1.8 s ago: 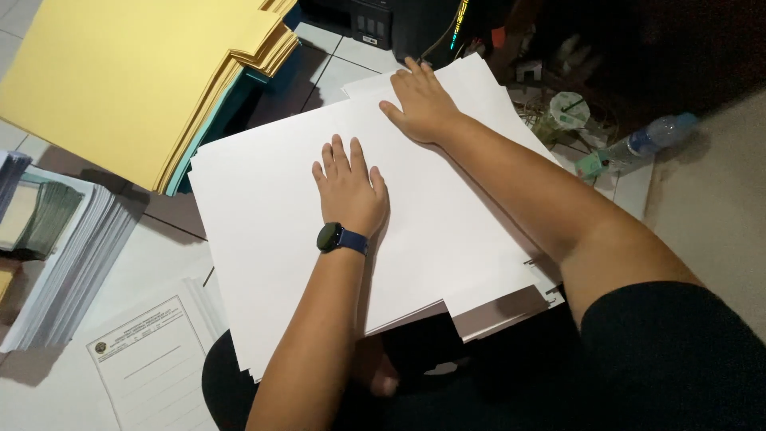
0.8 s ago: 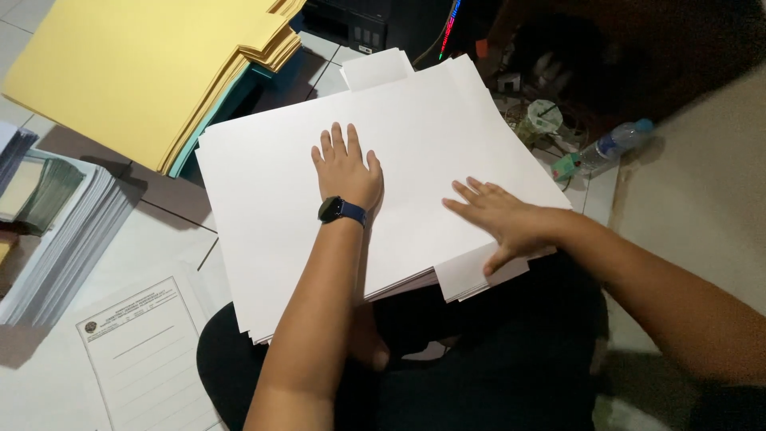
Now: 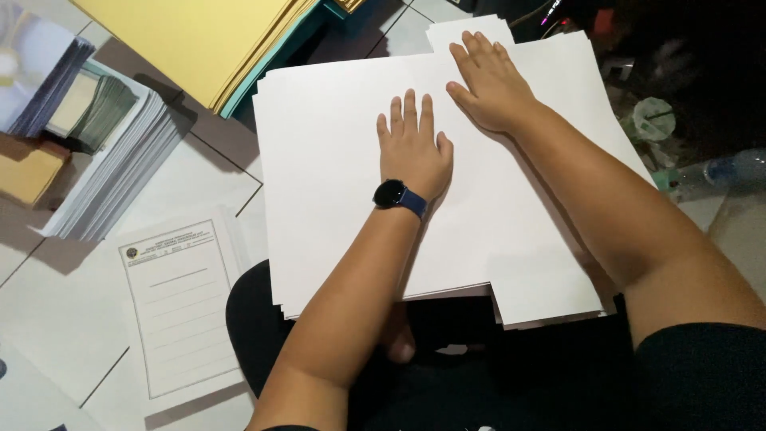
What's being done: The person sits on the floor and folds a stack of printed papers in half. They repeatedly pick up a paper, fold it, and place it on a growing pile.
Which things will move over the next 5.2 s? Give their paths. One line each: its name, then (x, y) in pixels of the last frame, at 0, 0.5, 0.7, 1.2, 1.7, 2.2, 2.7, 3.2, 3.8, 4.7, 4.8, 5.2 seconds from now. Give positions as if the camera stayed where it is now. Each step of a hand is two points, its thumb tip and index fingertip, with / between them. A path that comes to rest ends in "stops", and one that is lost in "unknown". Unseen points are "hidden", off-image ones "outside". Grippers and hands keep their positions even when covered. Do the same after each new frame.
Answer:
white printed paper folder: (182, 305) (182, 305) (182, 305) (182, 305) (202, 299) (199, 299) (195, 302) (196, 303) (193, 305) (533, 168) (529, 168) (523, 165)
left hand: (440, 138)/(426, 100) (441, 139)/(427, 104) (459, 171)/(441, 134) (262, 310)/(267, 290) (159, 372)/(149, 376) (151, 377)/(144, 377) (127, 374)/(132, 369) (126, 383)/(119, 377) (132, 382)/(130, 357) (446, 185)/(434, 151) (454, 196)/(443, 160) (463, 212)/(446, 165)
right hand: (447, 91)/(451, 50) (538, 132)/(567, 94) (552, 189)/(585, 149) (396, 294)/(414, 239) (254, 389)/(238, 363) (255, 377)/(252, 361) (256, 374)/(253, 359) (256, 376)/(248, 360) (244, 383)/(233, 361) (634, 238)/(651, 201) (627, 232)/(642, 199) (628, 229)/(641, 196)

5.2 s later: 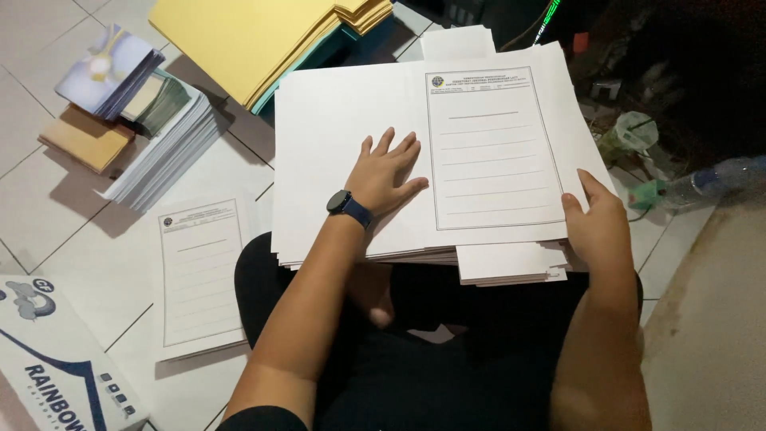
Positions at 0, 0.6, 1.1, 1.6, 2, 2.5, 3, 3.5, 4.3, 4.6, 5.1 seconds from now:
white printed paper folder: (491, 150) (485, 146) (493, 147) (493, 148) (483, 138) (411, 163) (409, 165) (402, 158) (400, 161) (407, 160) (400, 160)
left hand: (429, 180)/(420, 143) (430, 194)/(417, 141) (435, 194)/(422, 143) (436, 194)/(422, 144) (432, 184)/(424, 147) (269, 154)/(287, 136) (414, 130)/(414, 107) (394, 136)/(399, 106) (403, 140)/(395, 106) (401, 126)/(396, 105) (411, 131)/(399, 101)
right hand: (569, 197)/(584, 172) (565, 191)/(582, 175) (570, 191)/(584, 186) (575, 185)/(578, 178) (545, 149)/(503, 150) (408, 205)/(415, 172) (402, 208)/(410, 177) (406, 137)/(413, 108) (405, 142)/(412, 111) (401, 120)/(412, 89) (433, 116)/(450, 89)

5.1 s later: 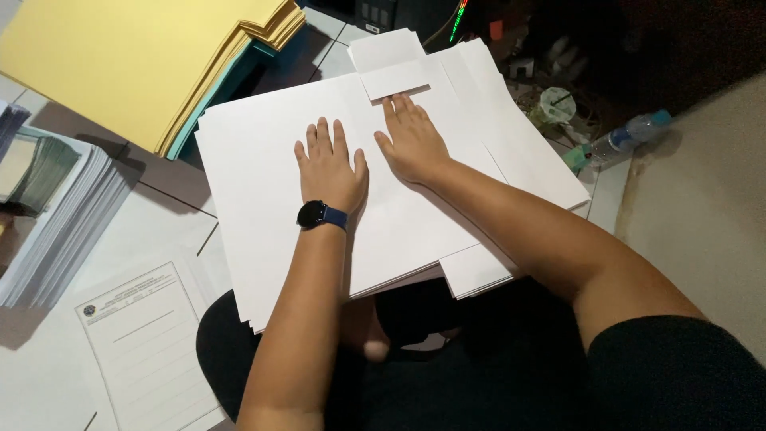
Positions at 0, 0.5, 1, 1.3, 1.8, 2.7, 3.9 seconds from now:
left hand: (358, 151)/(337, 122) (355, 153)/(339, 126) (365, 145)/(334, 126) (363, 144)/(334, 126) (362, 144)/(334, 126) (373, 152)/(357, 126) (371, 154)/(356, 128)
right hand: (376, 131)/(386, 100) (355, 101)/(364, 70) (454, 172)/(454, 143) (505, 188)/(487, 156) (521, 167)/(524, 154) (463, 151)/(476, 119) (454, 189)/(444, 160)

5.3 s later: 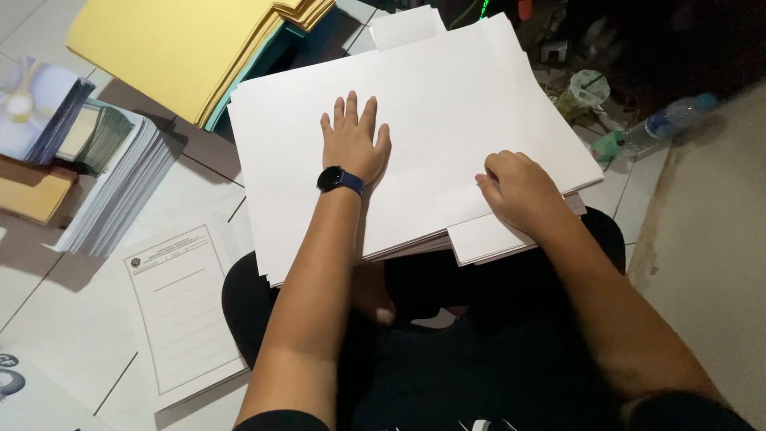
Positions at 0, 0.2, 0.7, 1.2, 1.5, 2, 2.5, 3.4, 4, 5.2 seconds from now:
left hand: (385, 125)/(373, 100) (386, 126)/(373, 101) (387, 124)/(373, 100) (387, 126)/(374, 102) (386, 127)/(373, 101) (385, 127)/(373, 101) (384, 126)/(373, 99) (385, 126)/(373, 100) (384, 129)/(361, 100) (405, 115)/(398, 90)
right hand: (482, 175)/(493, 184) (482, 174)/(496, 189) (437, 215)/(440, 204) (435, 199)/(446, 168) (431, 197)/(438, 167) (480, 140)/(507, 103) (488, 217)/(494, 138) (480, 147)/(504, 111) (374, 89)/(373, 54) (480, 180)/(495, 145)

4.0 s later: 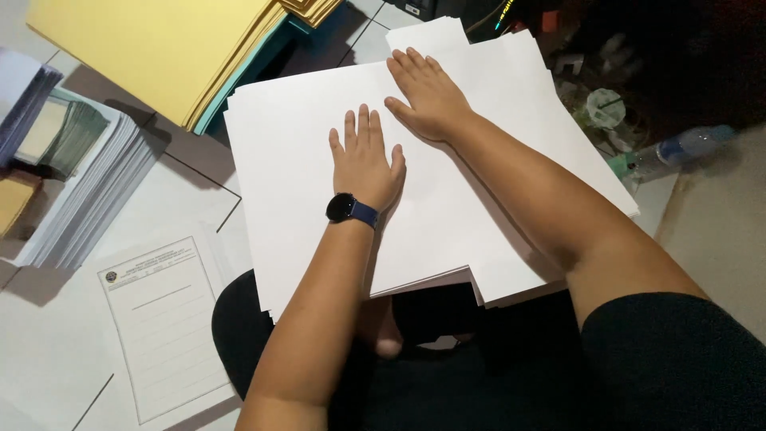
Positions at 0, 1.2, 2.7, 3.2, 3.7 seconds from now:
left hand: (398, 147)/(374, 112) (422, 133)/(414, 104) (404, 158)/(387, 123) (419, 171)/(411, 138) (243, 330)/(236, 307)
right hand: (389, 102)/(389, 62) (505, 214)/(518, 174) (436, 82)/(452, 43) (469, 245)/(481, 195) (361, 237)/(378, 190)

